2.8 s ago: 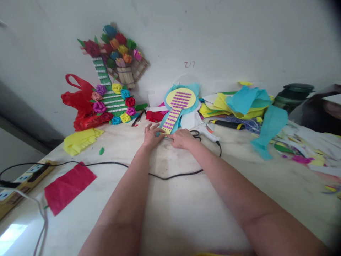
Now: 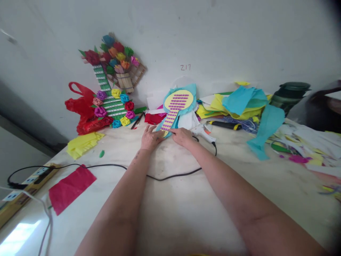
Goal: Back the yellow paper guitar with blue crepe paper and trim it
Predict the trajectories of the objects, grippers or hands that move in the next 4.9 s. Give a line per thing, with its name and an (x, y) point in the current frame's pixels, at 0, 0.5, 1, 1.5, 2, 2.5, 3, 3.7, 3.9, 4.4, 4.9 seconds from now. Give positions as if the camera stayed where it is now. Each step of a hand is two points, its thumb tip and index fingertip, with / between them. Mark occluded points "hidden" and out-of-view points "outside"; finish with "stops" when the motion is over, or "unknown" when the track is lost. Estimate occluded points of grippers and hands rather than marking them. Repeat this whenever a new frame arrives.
yellow paper guitar with blue crepe backing: (175, 110) (175, 109) (175, 109) (177, 107) (168, 103) (170, 103) (177, 111) stops
left hand: (164, 138)/(164, 132) (160, 131)/(160, 129) (161, 131)/(160, 128) (162, 132)/(163, 129) (149, 126)/(148, 125) (149, 128)/(148, 126) (155, 137)/(158, 129) (155, 132)/(151, 132) (157, 133)/(153, 132) (159, 131)/(154, 130) (160, 131)/(158, 131)
right hand: (174, 135)/(169, 130) (173, 132)/(169, 127) (168, 136)/(165, 127) (169, 134)/(164, 125) (169, 132)/(161, 124) (169, 133)/(163, 129) (168, 126)/(166, 129) (172, 125)/(170, 127) (172, 125)/(171, 127) unknown

